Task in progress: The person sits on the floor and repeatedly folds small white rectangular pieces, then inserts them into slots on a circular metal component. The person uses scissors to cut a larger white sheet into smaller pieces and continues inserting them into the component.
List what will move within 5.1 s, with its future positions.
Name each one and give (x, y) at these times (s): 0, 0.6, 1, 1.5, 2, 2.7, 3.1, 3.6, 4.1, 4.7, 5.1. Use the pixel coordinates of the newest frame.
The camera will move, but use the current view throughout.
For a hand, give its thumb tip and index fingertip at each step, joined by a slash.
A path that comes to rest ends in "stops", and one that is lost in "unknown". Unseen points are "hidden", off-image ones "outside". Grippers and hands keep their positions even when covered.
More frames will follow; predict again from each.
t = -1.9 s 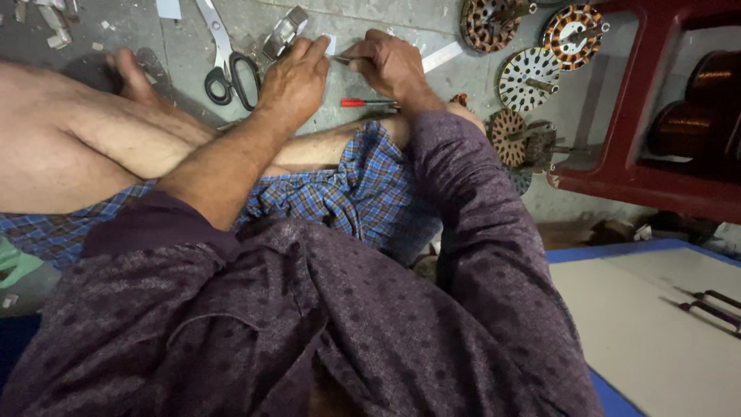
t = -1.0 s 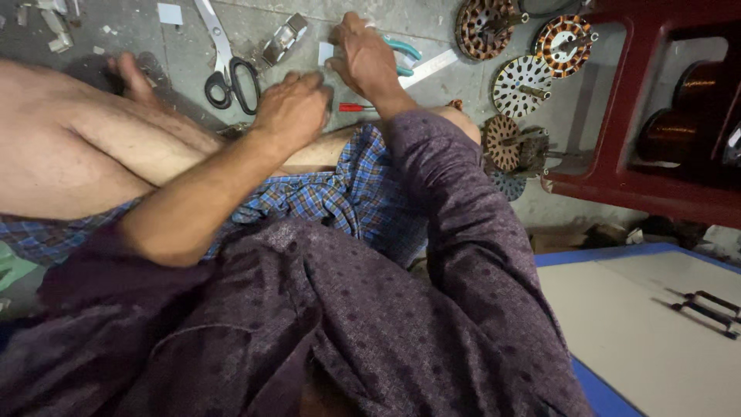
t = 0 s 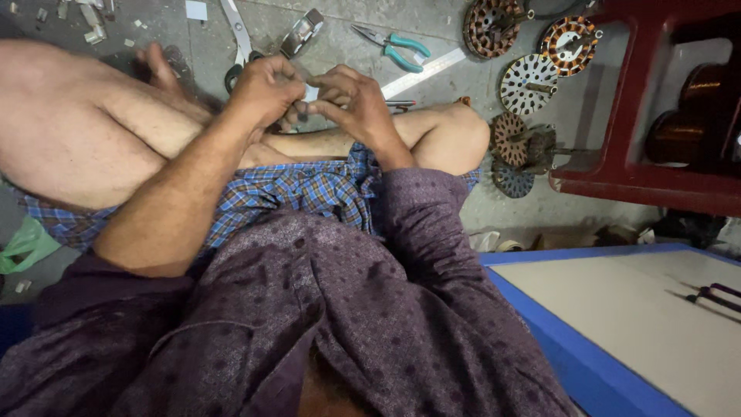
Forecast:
slotted metal stator ring: (301, 34) (307, 29) (305, 26) (305, 27) (307, 29) (304, 34) (304, 35) (302, 50) (305, 56) (307, 61) (306, 62)
small white insulation piece: (310, 93) (307, 34) (305, 29) (304, 27) (304, 29) (300, 35) (298, 38) hidden hidden hidden hidden
left hand: (303, 87)/(301, 83) (293, 34)/(285, 29) (294, 27)/(290, 21) (295, 32)/(295, 35) (294, 37)/(290, 24) (293, 44)/(287, 26) (292, 46)/(283, 28) (279, 61)/(280, 20) (279, 71)/(287, 12) (284, 58)/(285, 14) (282, 62)/(289, 26)
right hand: (311, 110)/(312, 82) (317, 44)/(320, 40) (314, 49)/(314, 45) (312, 48)/(315, 39) (311, 49)/(317, 33) (313, 48)/(312, 43) (313, 52)/(313, 47) (319, 57)/(312, 44) (319, 64)/(315, 55) (321, 69)/(318, 60) (324, 67)/(317, 64)

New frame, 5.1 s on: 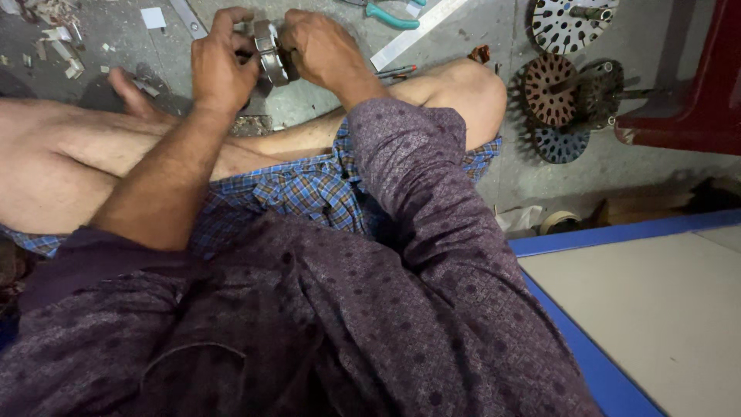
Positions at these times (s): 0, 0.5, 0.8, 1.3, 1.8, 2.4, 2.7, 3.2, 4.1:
left hand: (252, 56)/(246, 14) (251, 46)/(241, 22) (256, 49)/(241, 20) (258, 53)/(240, 25) (259, 48)/(243, 29) stops
right hand: (300, 50)/(291, 48) (286, 41)/(290, 36) stops

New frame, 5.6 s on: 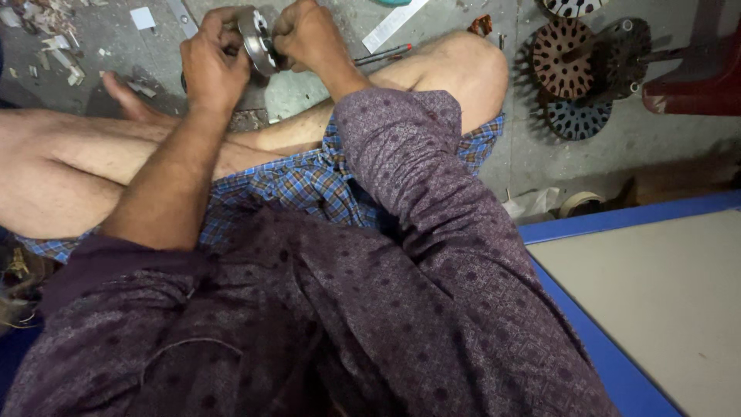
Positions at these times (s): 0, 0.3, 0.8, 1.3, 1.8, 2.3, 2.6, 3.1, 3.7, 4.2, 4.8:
slotted metal stator ring: (258, 42) (256, 42) (256, 43) (255, 42) (256, 38) (251, 28) (250, 16) outside outside outside outside
left hand: (242, 45)/(238, 13) (248, 42)/(241, 15) (240, 44)/(242, 12) (234, 46)/(234, 9) (275, 80)/(234, 9) (276, 67)/(233, 19) (222, 21)/(237, 29) (204, 31)/outside (187, 26)/outside (199, 12)/outside (264, 57)/(238, 8)
right hand: (277, 41)/(276, 37) (271, 36)/(278, 42) (270, 32)/(275, 34) (279, 40)/(276, 37) (282, 44)/(272, 36) (279, 55)/(270, 27) (271, 40)/(273, 15) (245, 22)/outside (235, 30)/outside (223, 57)/(220, 13) (246, 43)/(257, 16)

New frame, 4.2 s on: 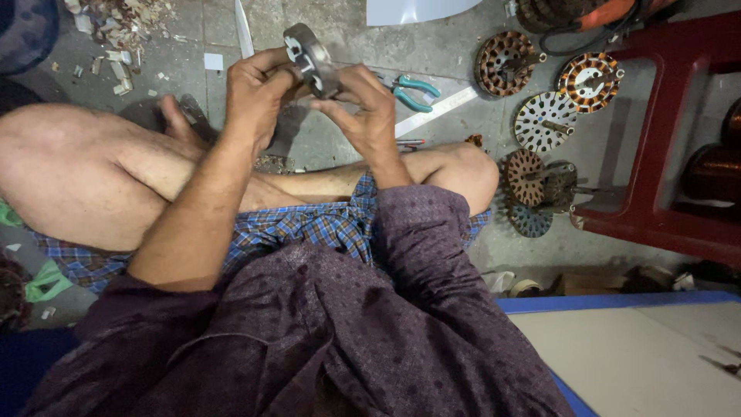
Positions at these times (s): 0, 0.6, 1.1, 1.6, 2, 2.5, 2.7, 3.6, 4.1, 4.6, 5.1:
slotted metal stator ring: (310, 61) (330, 70) (326, 75) (296, 79) (294, 79) (307, 68) (307, 66) (310, 58) (270, 57) (171, 87) (52, 65)
left hand: (295, 70)/(302, 54) (318, 112)/(310, 73) (314, 111)/(303, 74) (314, 119)/(293, 67) (310, 117)/(294, 77) (289, 86)/(290, 66) (290, 86)/(289, 68) (308, 89)/(293, 63) (307, 65)/(300, 58) (305, 65)/(292, 44) (300, 40)/(281, 23)
right hand: (314, 106)/(325, 77) (307, 98)/(321, 82) (323, 103)/(319, 89) (320, 110)/(319, 88) (319, 97)/(315, 91) (329, 92)/(328, 77) (326, 91)/(327, 72) (318, 92)/(320, 64) (329, 86)/(327, 62) outside outside

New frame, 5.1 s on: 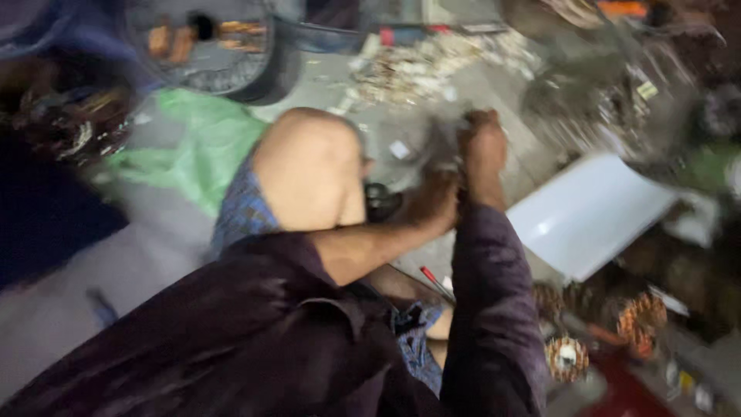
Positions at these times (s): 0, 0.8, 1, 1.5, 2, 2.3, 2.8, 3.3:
slotted metal stator ring: (457, 181) (454, 174) (457, 173) (458, 174) (468, 167) (458, 231) stops
small white insulation piece: hidden hidden hidden hidden (477, 193) (476, 210) (475, 221) hidden
left hand: (463, 200)/(460, 183) (456, 179)/(456, 159) (458, 180)/(459, 161) (455, 182)/(454, 160) (465, 170)/(467, 151) (487, 205)/(483, 194) (485, 223)/(479, 221) (487, 250)/(489, 238)
right hand: (466, 130)/(469, 117) (461, 126)/(480, 102) (464, 124)/(481, 105) (475, 129)/(480, 125) (478, 200)/(488, 193) (477, 215)/(487, 208) (482, 231)/(490, 221) (474, 234)/(479, 222)

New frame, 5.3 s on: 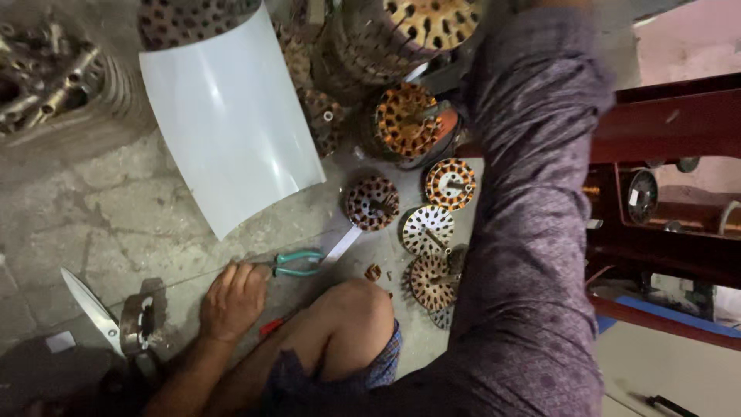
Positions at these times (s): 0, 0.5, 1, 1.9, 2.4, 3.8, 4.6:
long white insulation strip: hidden hidden (322, 139) outside outside outside outside
left hand: (263, 274)/(261, 272) (268, 267)/(266, 265) (242, 286)/(238, 275) outside outside outside outside

